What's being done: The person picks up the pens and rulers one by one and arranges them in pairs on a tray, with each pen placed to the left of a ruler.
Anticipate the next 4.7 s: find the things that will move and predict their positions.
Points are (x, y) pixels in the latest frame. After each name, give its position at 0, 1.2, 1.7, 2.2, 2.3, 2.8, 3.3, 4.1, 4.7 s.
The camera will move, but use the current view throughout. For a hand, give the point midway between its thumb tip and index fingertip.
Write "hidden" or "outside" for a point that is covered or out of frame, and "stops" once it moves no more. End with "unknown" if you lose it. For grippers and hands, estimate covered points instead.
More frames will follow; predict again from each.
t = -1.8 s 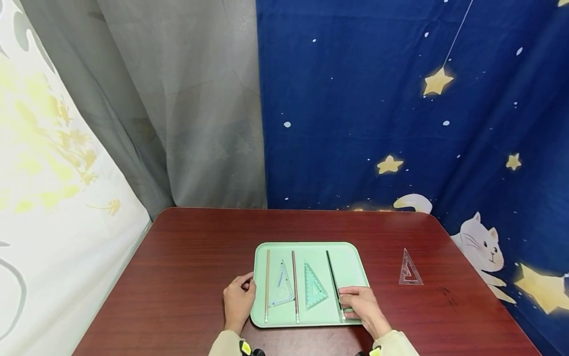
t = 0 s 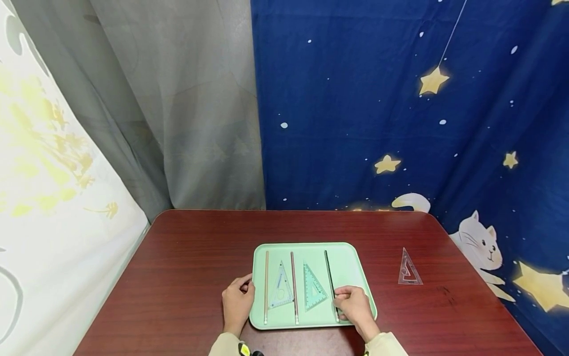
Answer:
right hand: (330, 299) (348, 295) (355, 292) (365, 286) (367, 286) (381, 285) (391, 281) (396, 280) (397, 281)

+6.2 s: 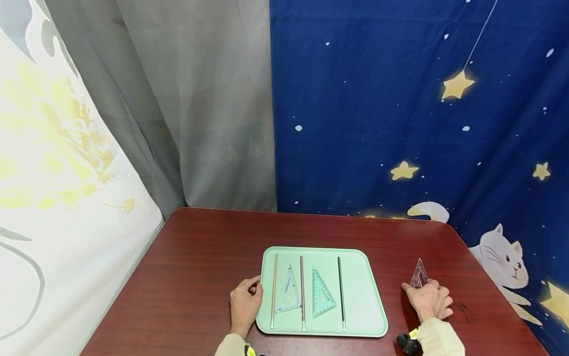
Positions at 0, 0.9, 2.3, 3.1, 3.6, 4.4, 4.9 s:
clear colorless triangle ruler: (421, 279) (417, 289) (395, 296) (380, 291) (369, 292) (361, 296) (359, 296)
right hand: (413, 287) (412, 295) (394, 294) (380, 290) (372, 289) (364, 292) (364, 293)

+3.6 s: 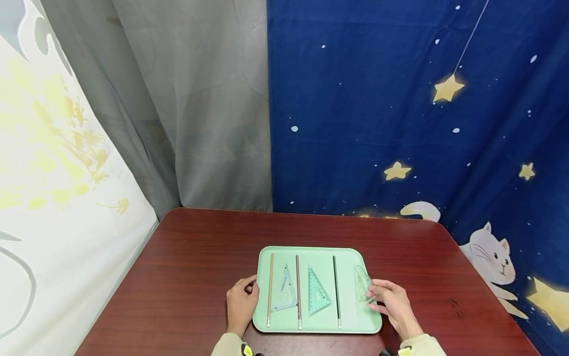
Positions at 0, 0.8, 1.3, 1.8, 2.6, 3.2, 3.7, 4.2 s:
clear colorless triangle ruler: (364, 290) (356, 294) stops

